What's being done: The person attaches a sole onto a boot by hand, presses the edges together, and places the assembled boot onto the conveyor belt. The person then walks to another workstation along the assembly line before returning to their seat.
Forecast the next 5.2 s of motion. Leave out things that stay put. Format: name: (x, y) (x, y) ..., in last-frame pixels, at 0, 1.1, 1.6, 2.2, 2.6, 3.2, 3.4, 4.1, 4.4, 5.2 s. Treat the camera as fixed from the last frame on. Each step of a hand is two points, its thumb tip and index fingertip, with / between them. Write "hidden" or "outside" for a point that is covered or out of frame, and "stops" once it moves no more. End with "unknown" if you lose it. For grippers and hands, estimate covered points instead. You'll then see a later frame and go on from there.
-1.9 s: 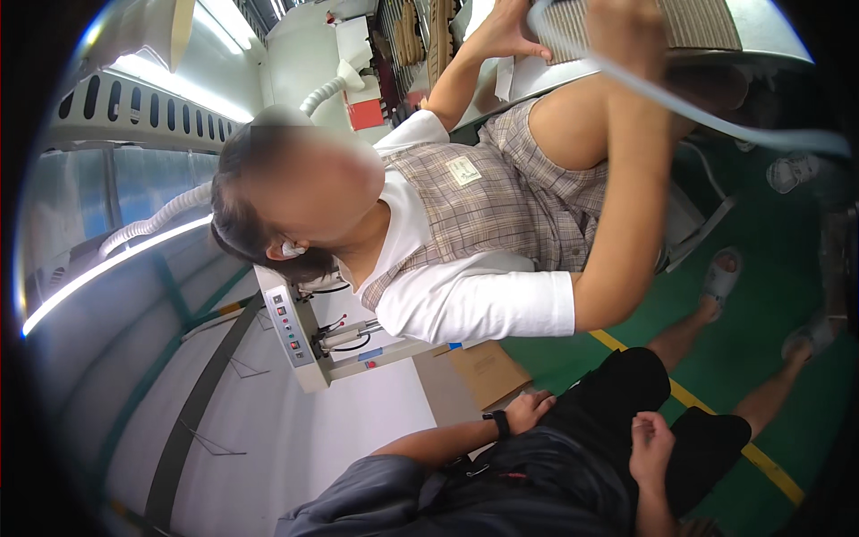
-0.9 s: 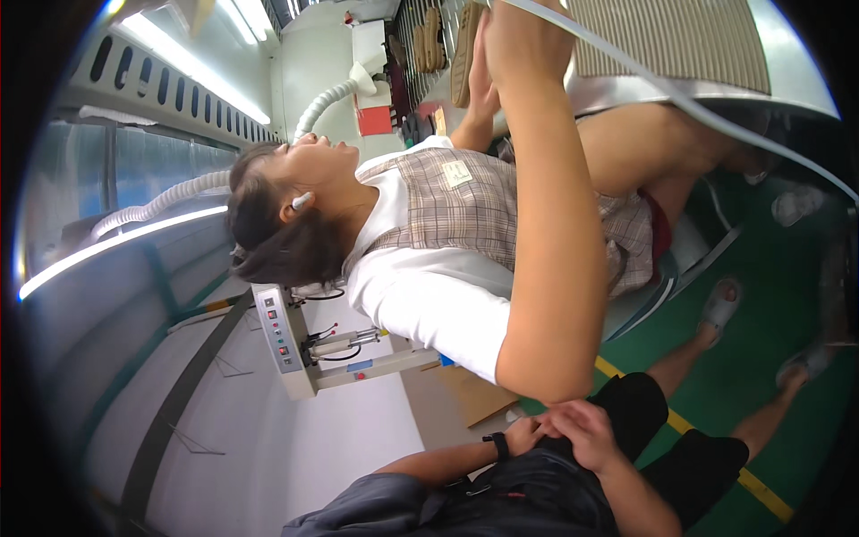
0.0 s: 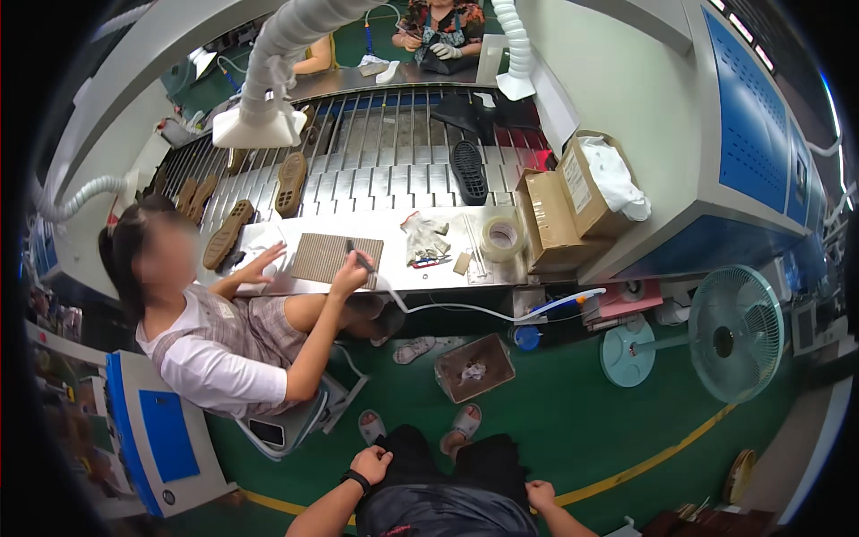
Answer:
left hand: (387, 452)/(381, 451) (389, 475)/(382, 473) (405, 477)/(395, 475) (421, 496)/(411, 496) (415, 496)/(406, 497) (451, 436)/(441, 433) (444, 435)/(434, 433) (440, 439)/(432, 437) (434, 438)/(426, 438) (438, 430)/(428, 428)
right hand: (523, 479)/(524, 482) (515, 518)/(519, 518) (537, 505)/(538, 504) (550, 503)/(551, 502) (556, 495)/(557, 495) (574, 471)/(577, 474) (563, 475)/(567, 477) (556, 470)/(561, 472) stops

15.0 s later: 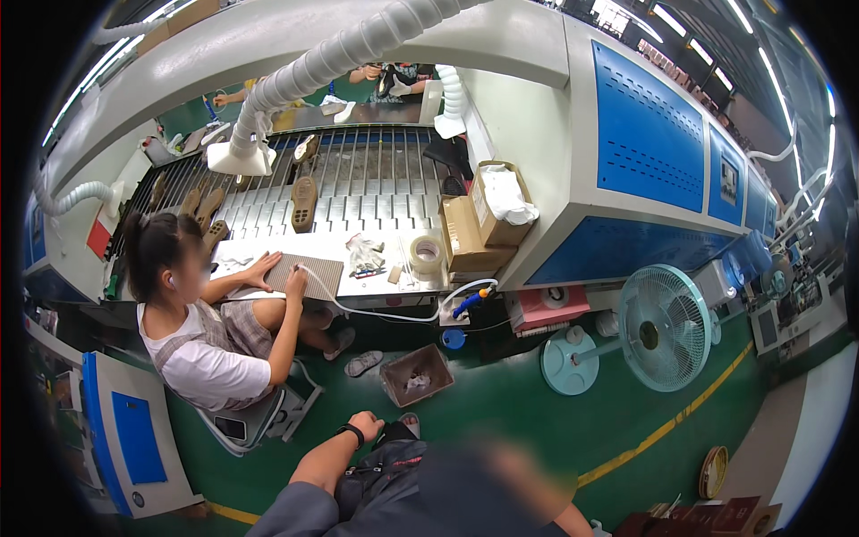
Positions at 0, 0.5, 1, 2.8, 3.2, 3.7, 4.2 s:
left hand: (383, 419)/(375, 419) (382, 419)/(375, 418) (383, 421)/(374, 420) (395, 422)/(385, 422) (426, 428)/(416, 427) (622, 414)/(617, 404) (437, 434)/(424, 436)
right hand: (492, 449)/(496, 451) (492, 449)/(497, 451) (492, 450)/(496, 452) (504, 459)/(506, 462) (528, 463)/(529, 466) (557, 483)/(561, 487) (537, 466)/(537, 471)

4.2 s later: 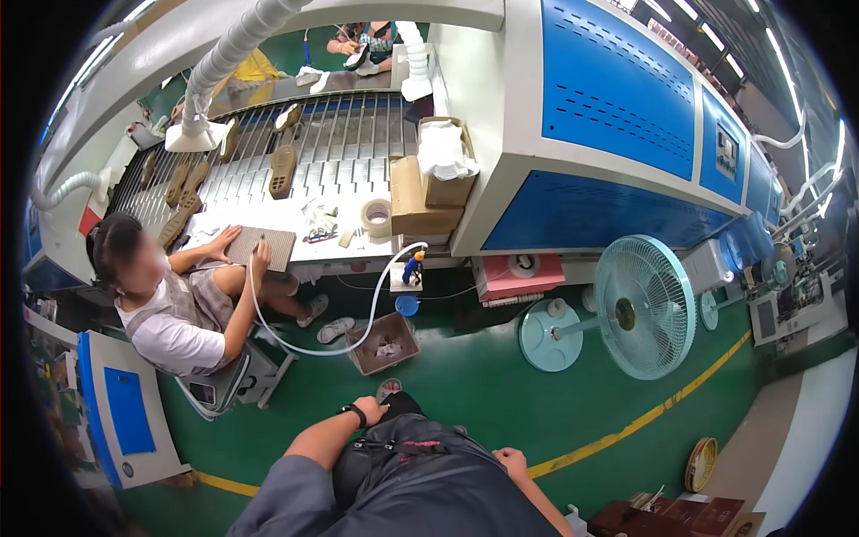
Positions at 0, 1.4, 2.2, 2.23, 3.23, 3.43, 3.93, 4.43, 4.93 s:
left hand: (388, 406)/(377, 407) (535, 429)/(521, 420) (585, 400)/(577, 399) (596, 401)/(588, 399) (687, 372)/(682, 371) (698, 364)/(693, 363) (725, 341)/(720, 340) (736, 334)/(732, 333) (750, 315)/(747, 314)
right hand: (492, 447)/(494, 452) (539, 465)/(540, 469) (600, 487)/(594, 491) (609, 485)/(603, 489) (684, 460)/(679, 466) (690, 444)/(684, 446) (724, 401)/(720, 405) (753, 377)/(750, 380) (749, 365)/(746, 368)

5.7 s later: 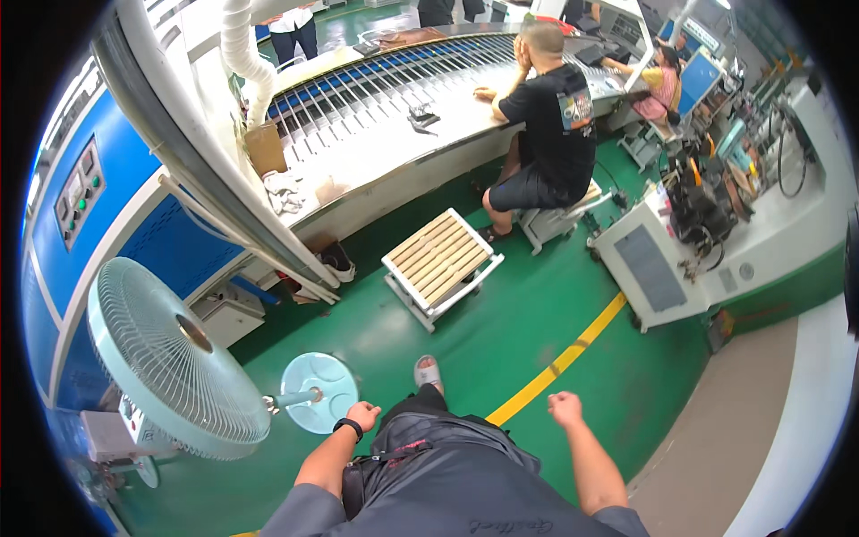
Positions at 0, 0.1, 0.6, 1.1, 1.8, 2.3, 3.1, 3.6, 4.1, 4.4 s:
left hand: (380, 405)/(373, 407) (391, 390)/(384, 393) (385, 338)/(379, 344) (381, 304)/(378, 312) (369, 277)/(367, 285) (354, 241)/(349, 244) (406, 211)/(408, 213) (406, 226)/(411, 229) (407, 212)/(409, 210) (340, 273)/(344, 275)
right hand: (551, 392)/(551, 400) (534, 390)/(536, 393) (534, 319)/(538, 324) (492, 278)/(496, 285) (418, 221)/(425, 224) (388, 210)/(393, 213) (409, 218)/(403, 222) (410, 217)/(403, 220) (403, 211)/(398, 218) (399, 216)/(395, 226)

